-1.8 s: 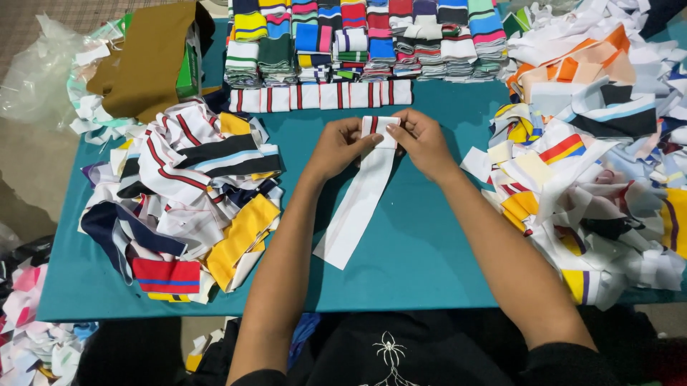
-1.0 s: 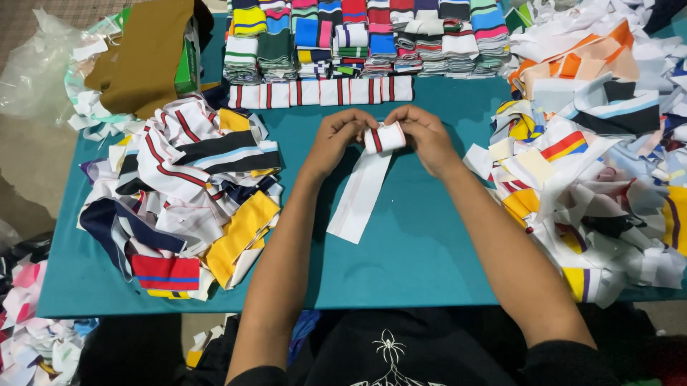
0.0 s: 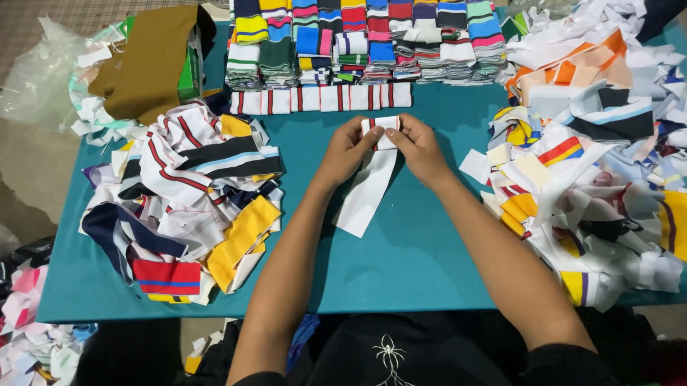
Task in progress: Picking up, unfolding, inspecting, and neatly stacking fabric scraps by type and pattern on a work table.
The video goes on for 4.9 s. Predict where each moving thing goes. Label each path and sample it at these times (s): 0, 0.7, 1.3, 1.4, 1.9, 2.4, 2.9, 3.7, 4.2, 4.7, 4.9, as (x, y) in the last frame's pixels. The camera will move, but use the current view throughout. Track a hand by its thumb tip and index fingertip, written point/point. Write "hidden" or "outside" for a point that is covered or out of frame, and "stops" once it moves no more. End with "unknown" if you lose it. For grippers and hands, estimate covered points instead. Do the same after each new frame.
white fabric strip with red and black stripe: (374, 168) (378, 158) (382, 156) (382, 153) (381, 149) (382, 140) (384, 145) (385, 133) (383, 131) (385, 138) (390, 131)
left hand: (378, 130)/(378, 134) (382, 135)/(379, 130) (381, 137)/(382, 123) (377, 134)/(377, 123) (379, 128)/(371, 101) (377, 133)/(376, 128) (373, 128)/(379, 121) (380, 137)/(378, 129) (379, 141)/(377, 128) (381, 137)/(380, 121) (379, 133)/(379, 112)
right hand: (387, 128)/(382, 133) (385, 126)/(380, 118) (403, 122)/(390, 113) (403, 115)/(392, 104) (390, 126)/(384, 121) (384, 126)/(383, 122) (399, 120)/(388, 119) (388, 124)/(380, 121) (389, 135)/(384, 124) (392, 127)/(388, 114) (396, 121)/(396, 117)

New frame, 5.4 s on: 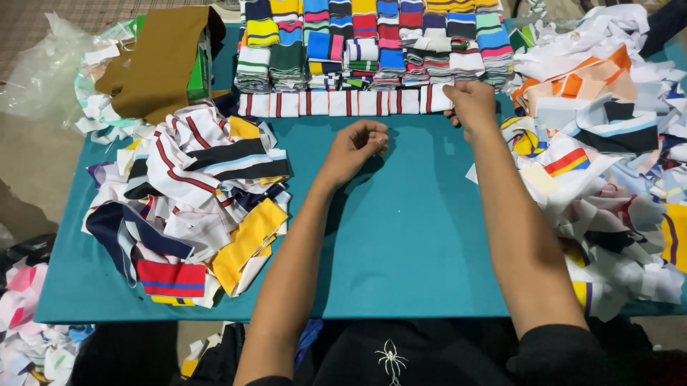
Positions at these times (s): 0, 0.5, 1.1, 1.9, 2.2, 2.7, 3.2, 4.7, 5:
left hand: (382, 141)/(387, 127) (383, 142)/(387, 130) (383, 142)/(388, 130) (382, 141)/(387, 130) (382, 142)/(386, 131) (385, 142)/(391, 133) (403, 117)/(402, 110) (365, 143)/(364, 150) (385, 151)/(386, 148)
right hand: (444, 88)/(454, 87) (441, 92)/(459, 91) (437, 107)/(446, 93) (446, 122)/(458, 101) (446, 118)/(437, 99) (431, 117)/(436, 95) (434, 114)/(438, 98) (340, 155)/(342, 154) (230, 191)/(209, 184)

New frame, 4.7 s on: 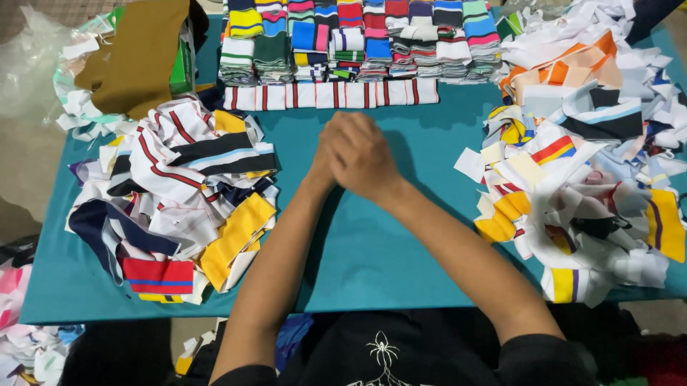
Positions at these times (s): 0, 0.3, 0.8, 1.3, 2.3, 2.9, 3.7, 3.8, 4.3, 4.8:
white fabric strip with red and black stripe: (163, 174) (163, 174) (174, 156) (327, 113) (369, 92) (378, 75) (402, 134) (402, 137) (389, 144) (387, 145)
left hand: (355, 134)/(354, 141) (374, 140)/(375, 138) (374, 140)/(377, 134) (346, 88)/(352, 66) (315, 44)/(331, 14) (311, 59)/(316, 56) (397, 118)/(406, 62) (394, 111)/(401, 78) (389, 96)/(390, 100) (387, 99)/(384, 106)
right hand: (328, 145)/(330, 144) (217, 184)/(194, 177) (206, 187)/(193, 175) (411, 91)/(426, 105) (406, 112)/(404, 111) (471, 65)/(436, 64) (407, 95)/(407, 90) (414, 86)/(422, 98) (401, 107)/(399, 125) (396, 96)/(392, 108)

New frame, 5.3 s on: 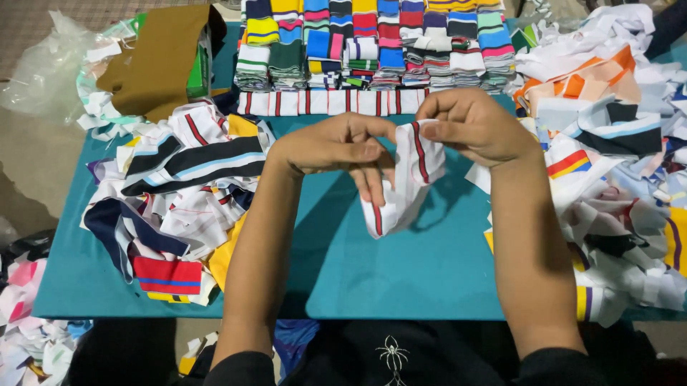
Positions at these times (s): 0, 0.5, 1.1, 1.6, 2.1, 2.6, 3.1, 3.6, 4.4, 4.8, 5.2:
white fabric strip with red and black stripe: (403, 182) (388, 187) (408, 172) (391, 205) stops
left hand: (384, 149)/(411, 152) (386, 138)/(387, 132) (399, 196)/(389, 188) (394, 144)/(392, 127) (386, 133)/(387, 145) (381, 131)/(381, 146) (386, 136)/(387, 138) (385, 134)/(386, 140) (385, 133)/(388, 141) (383, 132)/(384, 145) (388, 138)/(388, 140)
right hand: (422, 129)/(417, 127) (390, 138)/(389, 135) (416, 110)/(413, 116) (394, 135)/(390, 142) (396, 134)/(390, 138) (396, 134)/(389, 142) stops

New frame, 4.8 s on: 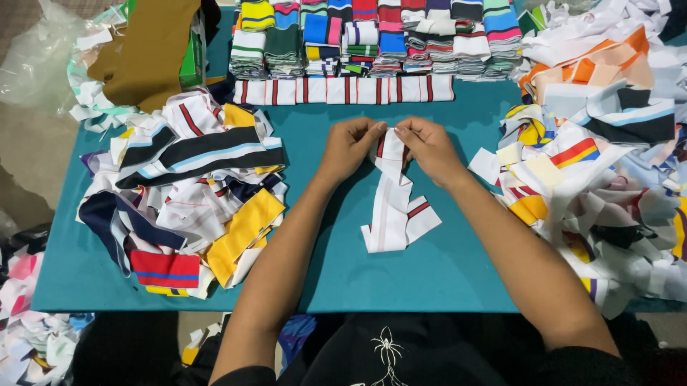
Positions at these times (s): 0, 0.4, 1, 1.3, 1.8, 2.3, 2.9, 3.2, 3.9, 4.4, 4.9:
white fabric strip with red and black stripe: (392, 195) (392, 194) (393, 188) (392, 191) (389, 194) (389, 189) (388, 181) (387, 181) (384, 187) (388, 180) (386, 180)
left hand: (385, 123)/(386, 136) (390, 129)/(389, 132) (387, 136)/(387, 133) (378, 136)/(385, 131) (381, 141)/(388, 132) (388, 138)/(386, 109) (392, 137)/(390, 132) (383, 132)/(388, 128) (387, 136)/(386, 122) (391, 141)/(388, 124) (386, 135)/(386, 123)
right hand: (397, 126)/(391, 134) (398, 125)/(394, 135) (394, 126)/(393, 129) (398, 131)/(393, 128) (407, 135)/(394, 132) (397, 128)/(395, 126) (395, 128)/(395, 128) (397, 130)/(395, 125) (403, 122)/(394, 108) (402, 120)/(398, 125) (397, 125)/(392, 123)

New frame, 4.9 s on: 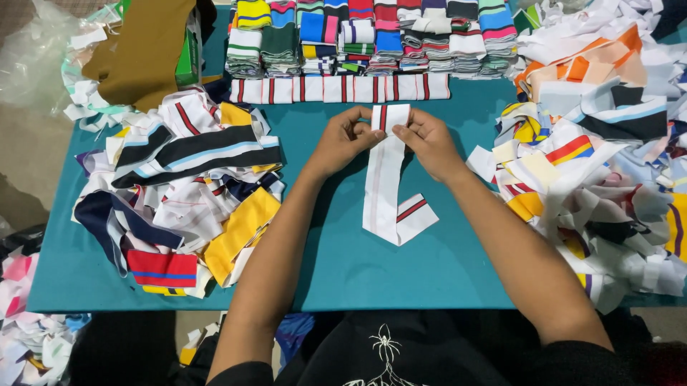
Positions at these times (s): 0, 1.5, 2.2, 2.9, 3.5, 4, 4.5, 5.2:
white fabric strip with red and black stripe: (383, 180) (386, 172) (387, 172) (394, 169) (392, 157) (395, 161) (393, 152) (395, 141)
left hand: (383, 135)/(382, 123) (382, 128)/(382, 125) (373, 134)/(386, 126) (384, 140)/(383, 112) (383, 129)/(380, 126) (373, 134)/(387, 128) (386, 129)/(381, 106) (389, 136)/(385, 122)

